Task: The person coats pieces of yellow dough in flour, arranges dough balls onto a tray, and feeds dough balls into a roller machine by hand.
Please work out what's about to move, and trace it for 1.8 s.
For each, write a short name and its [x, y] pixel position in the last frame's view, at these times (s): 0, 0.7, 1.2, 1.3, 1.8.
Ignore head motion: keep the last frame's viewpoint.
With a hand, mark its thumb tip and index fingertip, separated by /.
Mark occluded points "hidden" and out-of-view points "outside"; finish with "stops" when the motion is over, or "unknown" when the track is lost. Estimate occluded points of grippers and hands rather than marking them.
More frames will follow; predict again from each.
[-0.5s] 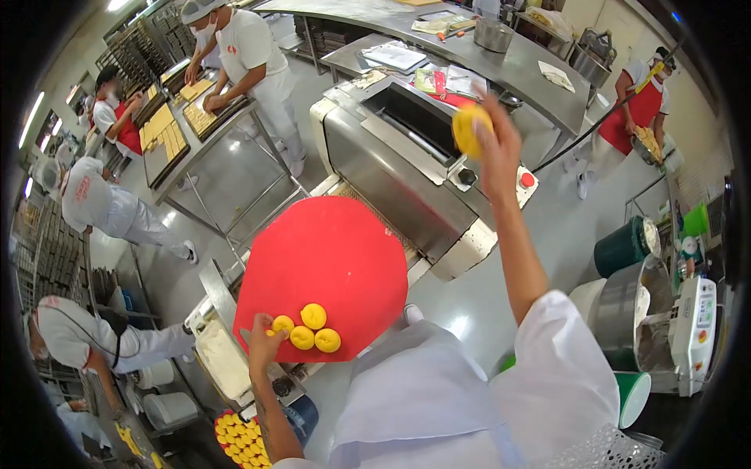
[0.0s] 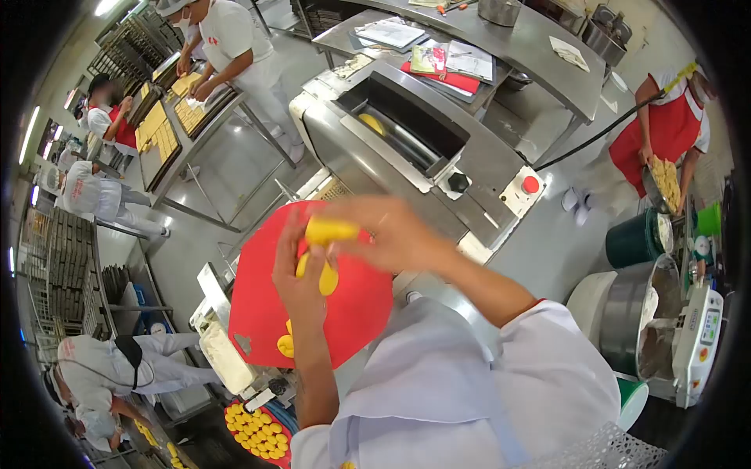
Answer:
yellow dough ball: [331, 231] [362, 94] hidden hidden hidden
yellow dough ball: [291, 326] [291, 326] [287, 335] [286, 324] [429, 71]
left hand: [302, 259]/[291, 239] [273, 307]/[257, 298] [268, 340]/[271, 341] [257, 346]/[263, 343] [290, 349]/[279, 345]
right hand: [343, 220]/[330, 177] [379, 100]/[383, 74] [292, 334]/[283, 312] [290, 323]/[286, 304] [417, 78]/[433, 49]

